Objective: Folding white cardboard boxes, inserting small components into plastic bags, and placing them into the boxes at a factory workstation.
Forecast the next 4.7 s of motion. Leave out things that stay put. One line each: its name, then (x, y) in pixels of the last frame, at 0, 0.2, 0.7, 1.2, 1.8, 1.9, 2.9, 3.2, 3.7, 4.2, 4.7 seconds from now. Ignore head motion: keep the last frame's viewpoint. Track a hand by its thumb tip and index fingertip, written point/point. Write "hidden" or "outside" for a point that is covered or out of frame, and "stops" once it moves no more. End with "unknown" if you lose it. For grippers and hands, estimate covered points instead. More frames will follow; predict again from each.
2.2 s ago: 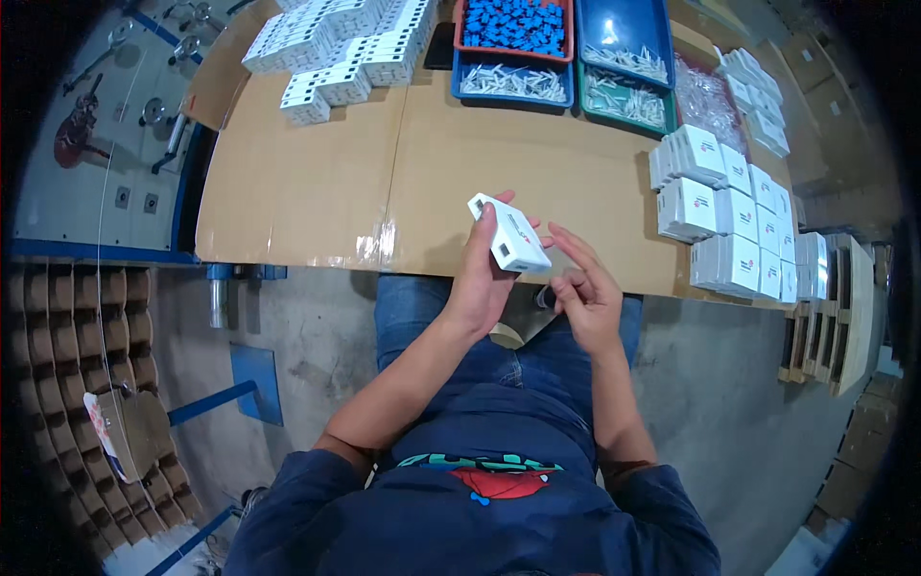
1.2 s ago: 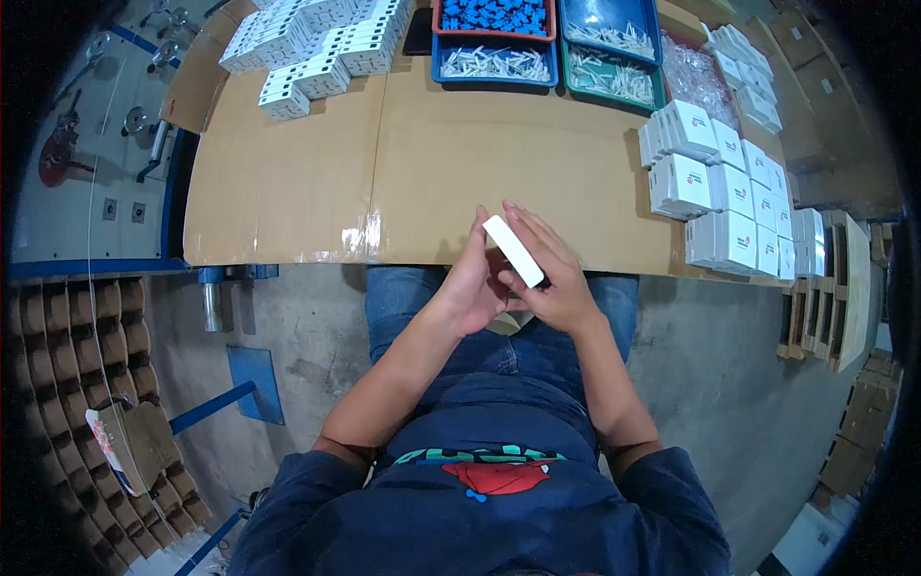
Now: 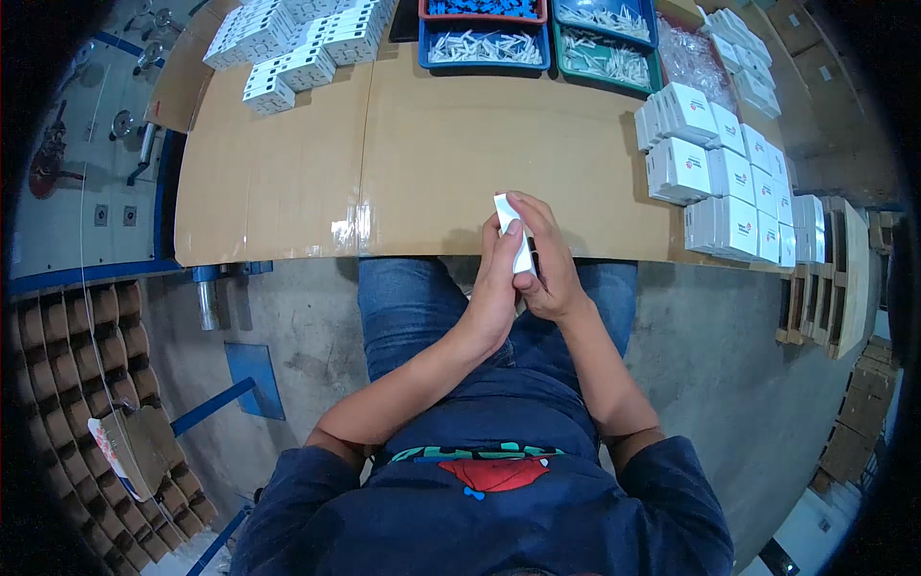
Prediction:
small white printed box: (514, 233) (514, 239) (513, 244) (513, 245) (510, 246) (510, 247) (519, 226) (536, 228) (534, 233) (530, 236) (525, 236)
left hand: (506, 221)/(525, 212) (505, 229)/(519, 213) (503, 236)/(515, 214) (505, 237)/(522, 223) (498, 237)/(517, 224) (498, 238)/(516, 223) (549, 268)/(490, 186) (548, 273)/(495, 174) (515, 216)/(544, 217) (516, 229)/(542, 224) (511, 231)/(540, 228)
right hand: (516, 281)/(512, 195) (517, 288)/(506, 210) (521, 291)/(503, 218) (526, 289)/(507, 221) (535, 280)/(502, 220) (536, 279)/(502, 220) (542, 240)/(525, 193) (547, 247)/(531, 193) (530, 273)/(526, 199) (537, 281)/(520, 211) (539, 274)/(516, 217)

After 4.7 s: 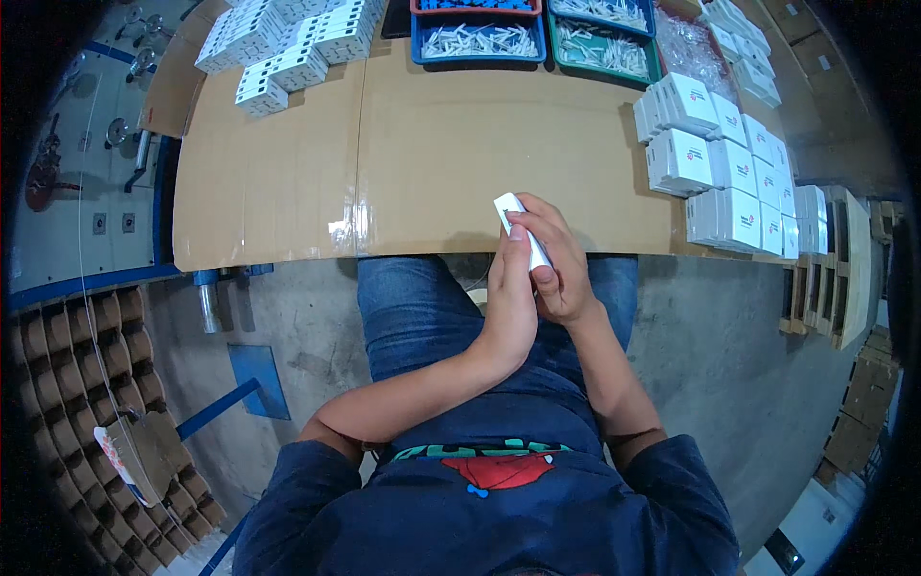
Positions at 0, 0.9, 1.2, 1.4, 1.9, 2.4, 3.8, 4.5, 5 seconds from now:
left hand: (510, 228)/(540, 224) (508, 235)/(536, 228) (497, 213)/(536, 216) (510, 216)/(538, 226) (490, 206)/(534, 211) (496, 218)/(536, 215) (496, 215)/(538, 220) (498, 219)/(536, 219) (477, 201)/(524, 220)
right hand: (539, 273)/(514, 214) (554, 267)/(516, 211) (565, 256)/(519, 189) (577, 245)/(523, 181) (507, 295)/(507, 198) (540, 299)/(510, 207) (515, 270)/(507, 204) (535, 267)/(510, 200) (501, 292)/(509, 195)

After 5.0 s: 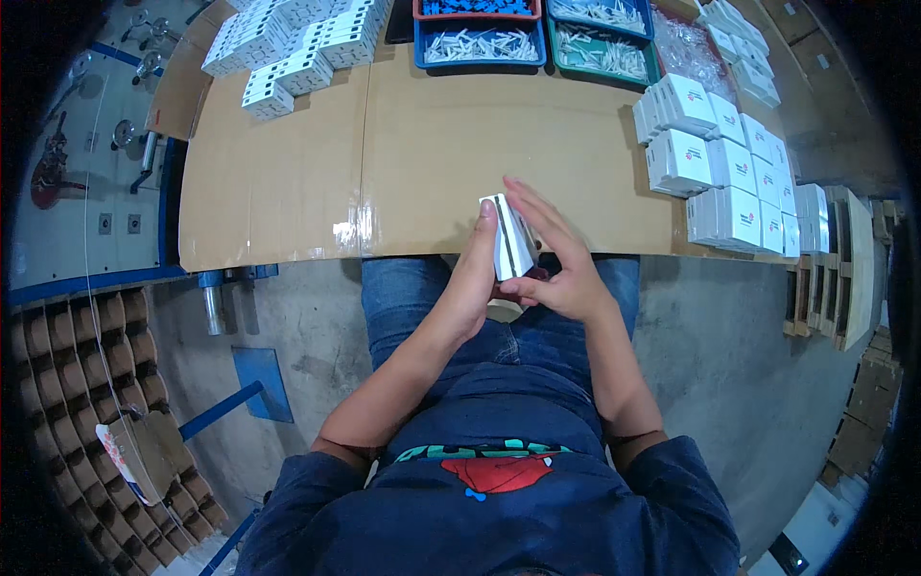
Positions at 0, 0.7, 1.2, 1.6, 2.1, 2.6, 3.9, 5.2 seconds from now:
left hand: (479, 201)/(526, 220) (498, 215)/(542, 219) (499, 219)/(538, 223) (504, 217)/(532, 218) (489, 208)/(515, 209) (500, 219)/(489, 189) (523, 230)/(480, 191) (525, 235)/(500, 177)
right hand: (503, 290)/(510, 194) (535, 292)/(513, 209) (544, 284)/(514, 211) (561, 274)/(521, 203) (605, 229)/(549, 189) (550, 192)/(551, 224) (554, 194)/(549, 223) (515, 265)/(516, 197)

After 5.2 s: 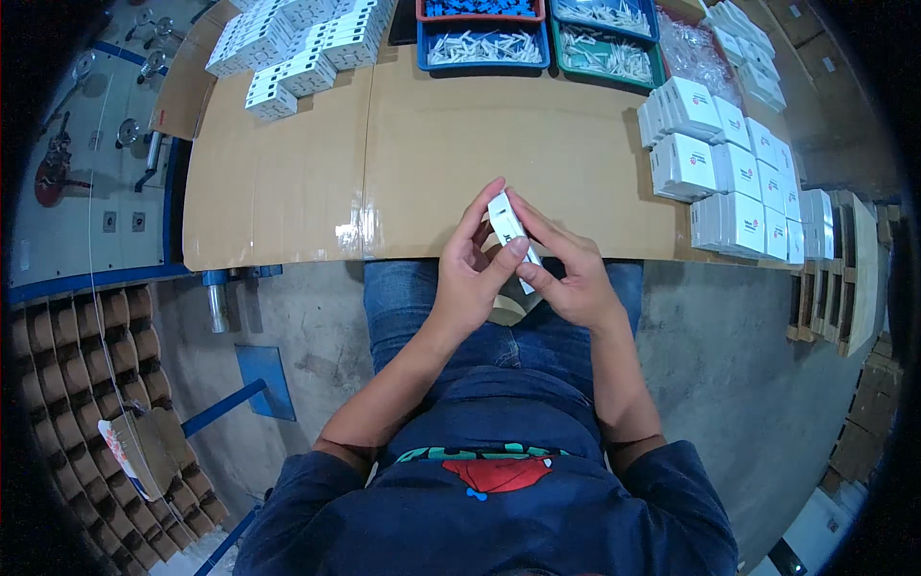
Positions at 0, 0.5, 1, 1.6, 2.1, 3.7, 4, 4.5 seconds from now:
small white printed box: (514, 239) (511, 243) (497, 231) (508, 225) (522, 231) (527, 234) (521, 239) (521, 240)
left hand: (524, 241)/(500, 182) (519, 238)/(495, 189) (460, 200)/(500, 198) (499, 213)/(511, 201) (512, 222)/(539, 219) (551, 279)/(494, 187) (508, 222)/(539, 225) (500, 226)/(536, 222)
right hand: (514, 271)/(516, 202) (525, 250)/(510, 202) (516, 266)/(514, 201) (504, 271)/(517, 196) (529, 267)/(522, 196) (523, 258)/(518, 201) (506, 287)/(509, 209) (510, 276)/(507, 209)

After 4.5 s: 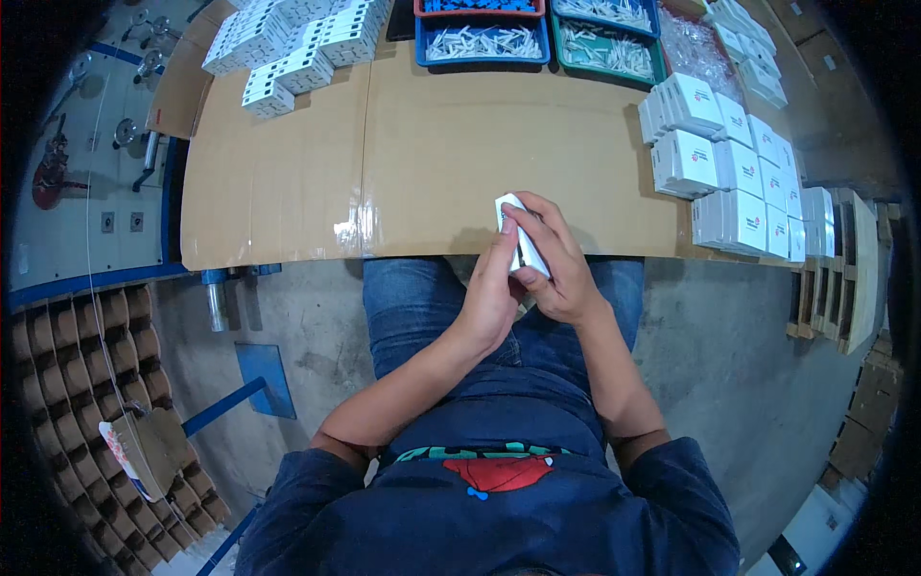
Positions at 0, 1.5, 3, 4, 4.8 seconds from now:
left hand: (501, 223)/(537, 219) (484, 207)/(533, 217) (546, 251)/(490, 181) (502, 223)/(539, 223) (505, 218)/(536, 220)
right hand: (511, 275)/(508, 207) (507, 284)/(512, 199) (570, 248)/(549, 174) (516, 283)/(510, 208) (522, 259)/(517, 203)

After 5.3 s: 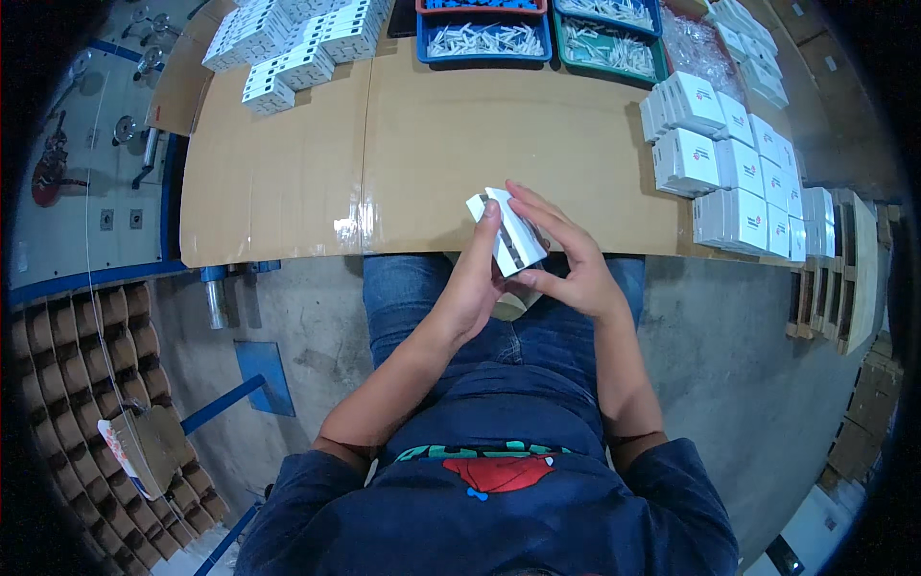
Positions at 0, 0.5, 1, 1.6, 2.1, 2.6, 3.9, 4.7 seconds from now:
small white printed box: (508, 232) (520, 234) (518, 237) (521, 232) (537, 223) (528, 231) (518, 224) (515, 233)
left hand: (482, 200)/(530, 216) (493, 209)/(537, 212) (501, 216)/(542, 219) (523, 222)/(506, 197) (548, 286)/(506, 174) (528, 225)/(511, 183) (485, 201)/(515, 203) (491, 213)/(528, 217)
right hand: (519, 283)/(513, 203) (530, 268)/(517, 202) (546, 255)/(521, 204) (573, 256)/(530, 189) (534, 256)/(536, 179) (531, 251)/(524, 188) (528, 248)/(526, 183) (513, 294)/(520, 201)

